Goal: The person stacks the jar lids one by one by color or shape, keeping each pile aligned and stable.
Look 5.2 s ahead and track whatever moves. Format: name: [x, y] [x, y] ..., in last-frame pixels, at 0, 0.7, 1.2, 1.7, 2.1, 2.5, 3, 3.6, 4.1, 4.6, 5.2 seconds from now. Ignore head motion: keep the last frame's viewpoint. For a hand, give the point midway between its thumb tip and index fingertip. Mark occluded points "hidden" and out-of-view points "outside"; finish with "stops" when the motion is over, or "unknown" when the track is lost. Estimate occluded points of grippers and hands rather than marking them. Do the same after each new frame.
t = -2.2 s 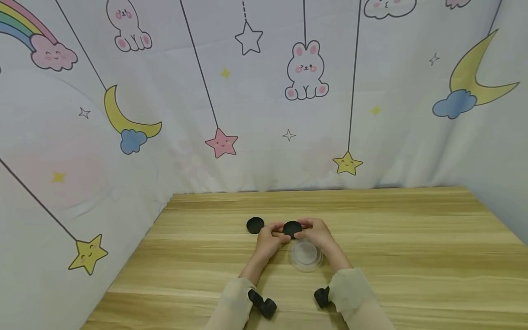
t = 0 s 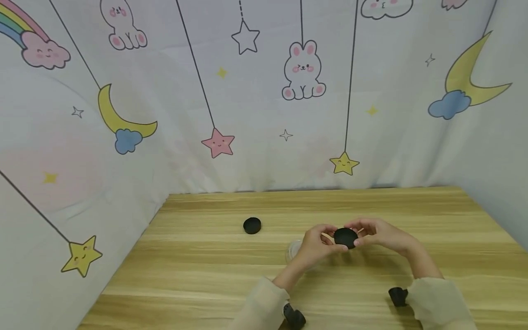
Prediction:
black jar lid: [346, 237] [350, 246] [350, 250] stops
black jar lid: [252, 225] [252, 225] [252, 225] [252, 225] [252, 225] [252, 225] [252, 225] [249, 226] [249, 227] [250, 223] [273, 197]
left hand: [337, 237] [343, 247] [343, 253] [339, 241] [298, 212] [252, 202] [231, 220] [241, 225] [240, 229] [242, 223] [263, 199]
right hand: [343, 233] [349, 243] [349, 246] [346, 232] [318, 210] [273, 207] [248, 215] [248, 223] [248, 226] [249, 221] [273, 197]

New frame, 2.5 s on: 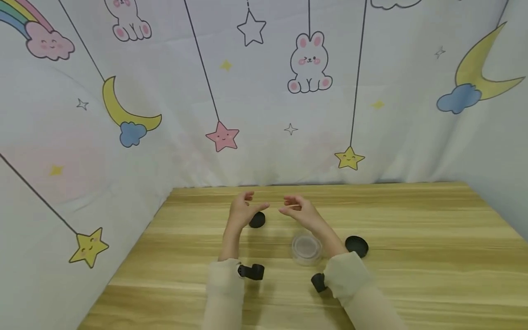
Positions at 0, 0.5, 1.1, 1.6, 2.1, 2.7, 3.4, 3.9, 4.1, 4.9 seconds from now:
black jar lid: [257, 219] [257, 219] [253, 221] [254, 221] [255, 218] [278, 192] [326, 199] [346, 218] [352, 229] [357, 243]
left hand: [257, 197] [235, 214] [245, 219] [245, 223] [246, 217] [268, 194] [315, 200] [335, 220] [340, 230] [347, 243]
right hand: [277, 202] [252, 209] [252, 218] [253, 221] [254, 216] [278, 192] [325, 197] [342, 216] [347, 227] [352, 241]

